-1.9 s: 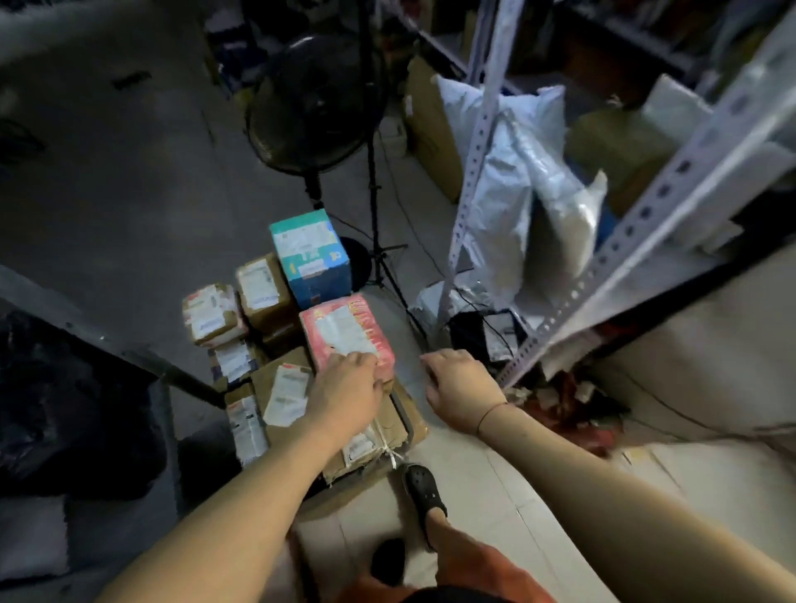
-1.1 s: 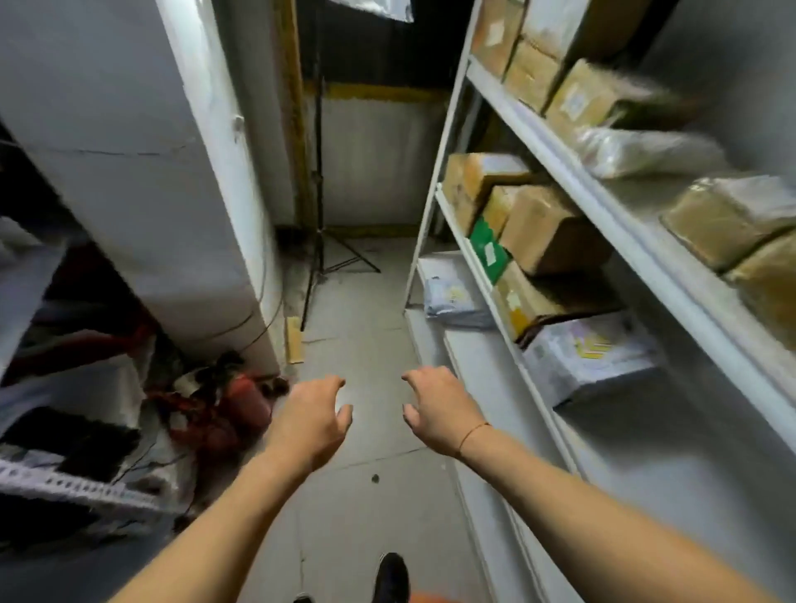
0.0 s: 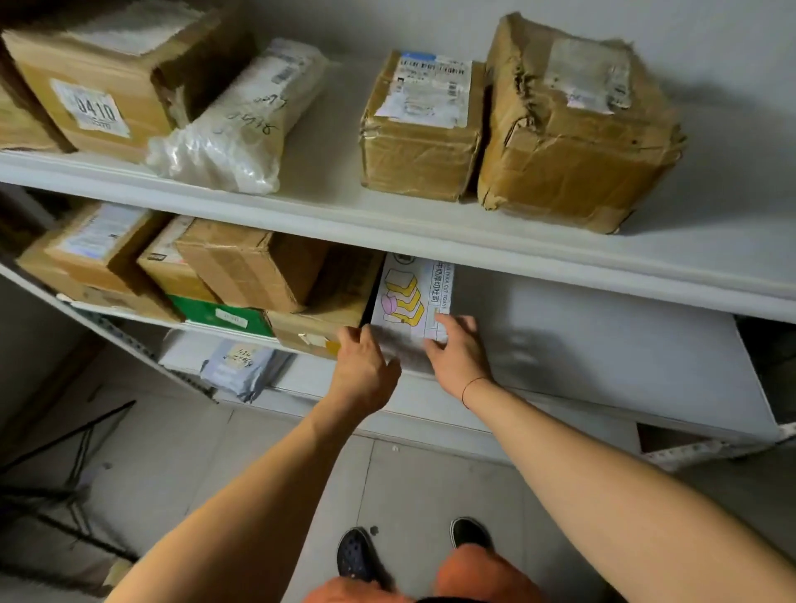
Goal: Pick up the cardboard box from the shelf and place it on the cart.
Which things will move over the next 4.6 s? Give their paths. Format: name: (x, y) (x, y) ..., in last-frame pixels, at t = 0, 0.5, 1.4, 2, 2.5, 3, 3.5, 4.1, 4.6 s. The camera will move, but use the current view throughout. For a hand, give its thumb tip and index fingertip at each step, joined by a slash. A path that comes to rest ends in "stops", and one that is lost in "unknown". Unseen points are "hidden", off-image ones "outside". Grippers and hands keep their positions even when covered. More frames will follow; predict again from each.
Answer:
white box with cartoon print: (412, 308) (454, 324) (463, 340) (408, 390) outside hidden hidden hidden hidden
left hand: (397, 354)/(370, 330) (433, 399)/(452, 350) (450, 381)/(447, 359) (389, 484)/(366, 436) outside outside unknown
right hand: (427, 343)/(433, 321) (458, 343)/(484, 340) (506, 386)/(491, 364) (460, 463)/(442, 394) outside outside unknown

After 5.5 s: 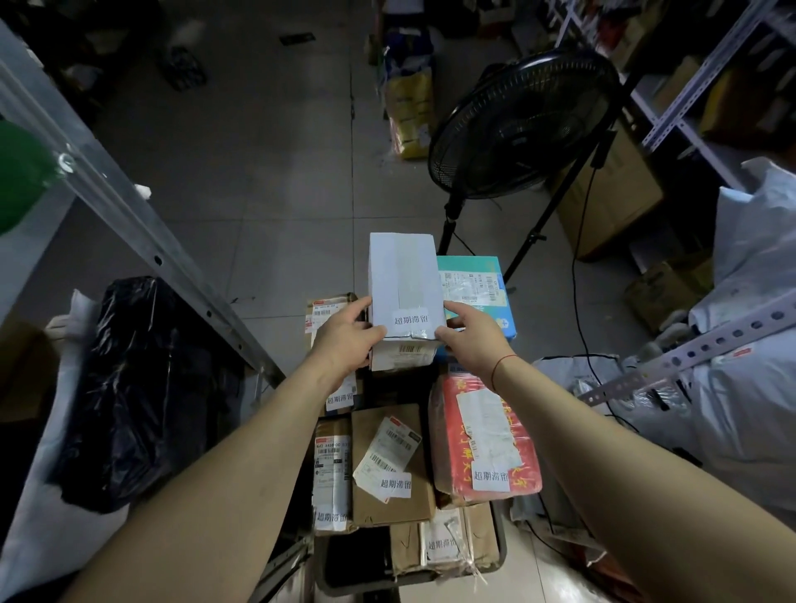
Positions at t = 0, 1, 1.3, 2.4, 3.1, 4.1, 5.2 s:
white box with cartoon print: (405, 296) (377, 280) stops
left hand: (383, 326)/(370, 294) (540, 523)/(536, 470) outside unknown
right hand: (441, 327)/(438, 304) (625, 535)/(610, 476) outside unknown

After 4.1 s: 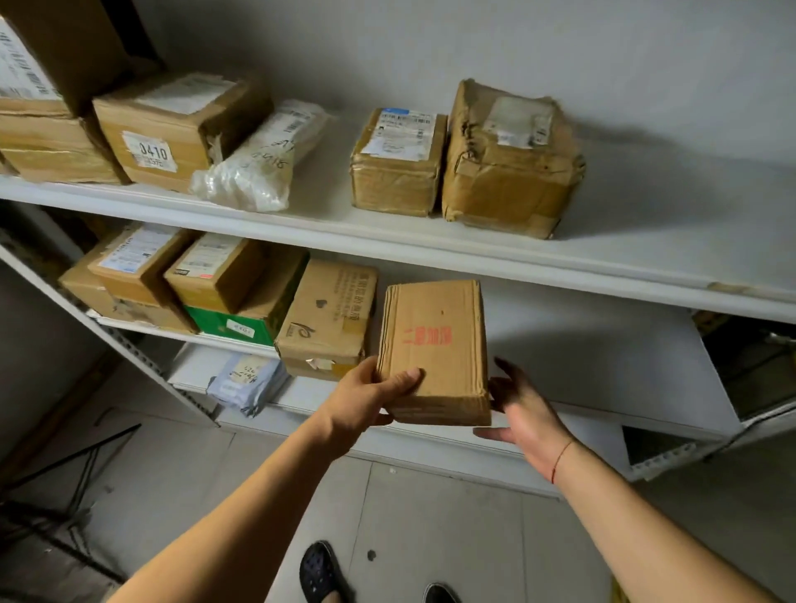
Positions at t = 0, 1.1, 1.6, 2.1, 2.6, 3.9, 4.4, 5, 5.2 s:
plain brown cardboard box with red stamp: (433, 351) (446, 378) (453, 407) outside outside hidden hidden hidden hidden
left hand: (423, 370)/(410, 366) (413, 358)/(385, 304) (405, 396)/(400, 379) outside outside unknown
right hand: (487, 375)/(482, 364) (480, 404)/(480, 361) (445, 358)/(431, 343) (304, 571)/(270, 542) outside unknown

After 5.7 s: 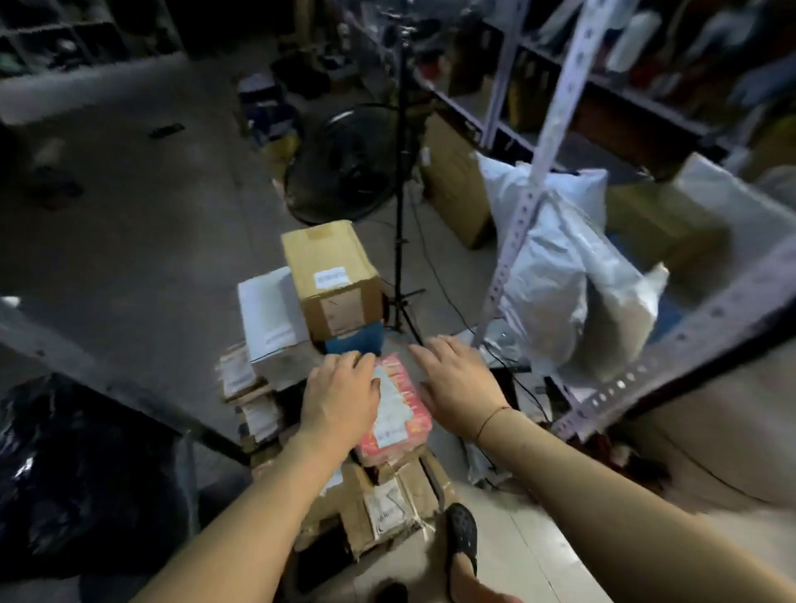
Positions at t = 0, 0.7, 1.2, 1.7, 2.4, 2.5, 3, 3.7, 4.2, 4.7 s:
left hand: (376, 385)/(369, 365) outside outside unknown
right hand: (419, 386)/(415, 346) outside unknown

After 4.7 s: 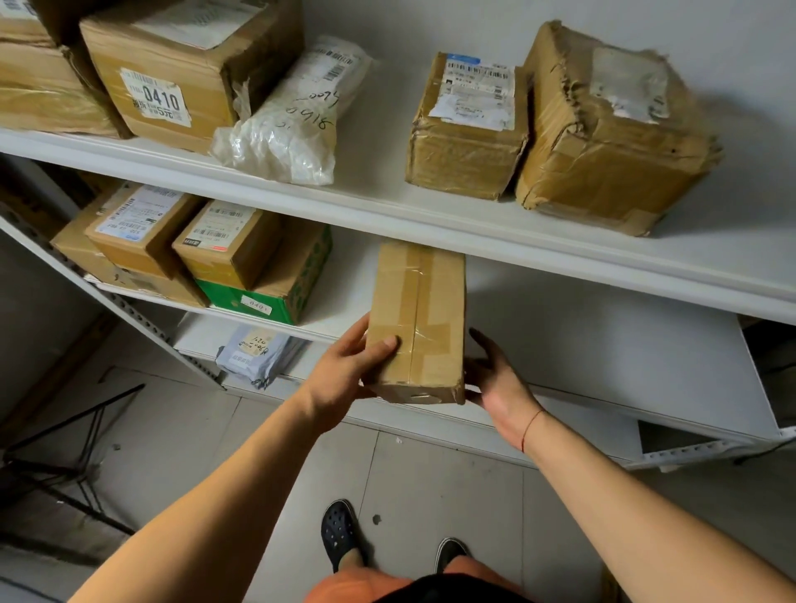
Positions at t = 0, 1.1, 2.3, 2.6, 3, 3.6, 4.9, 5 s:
cardboard box with heart print and yellow tape: (418, 321) (605, 345) (288, 437) outside outside hidden hidden hidden
left hand: (394, 339)/(396, 316) (576, 365)/(574, 355) (298, 557)/(268, 521) outside outside unknown
right hand: (470, 350)/(467, 332) (641, 382)/(643, 375) (309, 456)/(335, 428) outside/(288, 594) outside outside unknown

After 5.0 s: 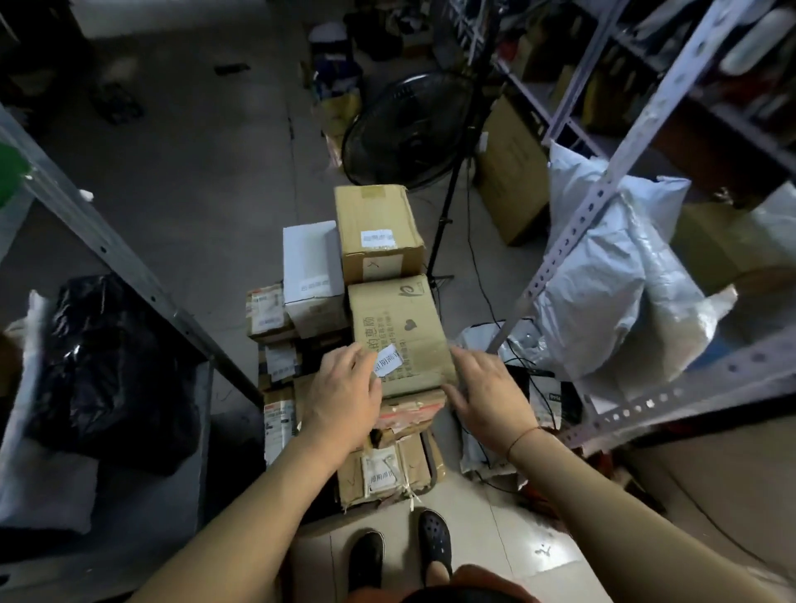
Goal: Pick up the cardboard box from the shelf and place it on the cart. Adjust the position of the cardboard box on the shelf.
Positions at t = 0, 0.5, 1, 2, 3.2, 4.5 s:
left hand: (377, 375)/(374, 349) (524, 487)/(530, 464) outside unknown
right hand: (446, 382)/(451, 346) (599, 547)/(611, 513) outside unknown

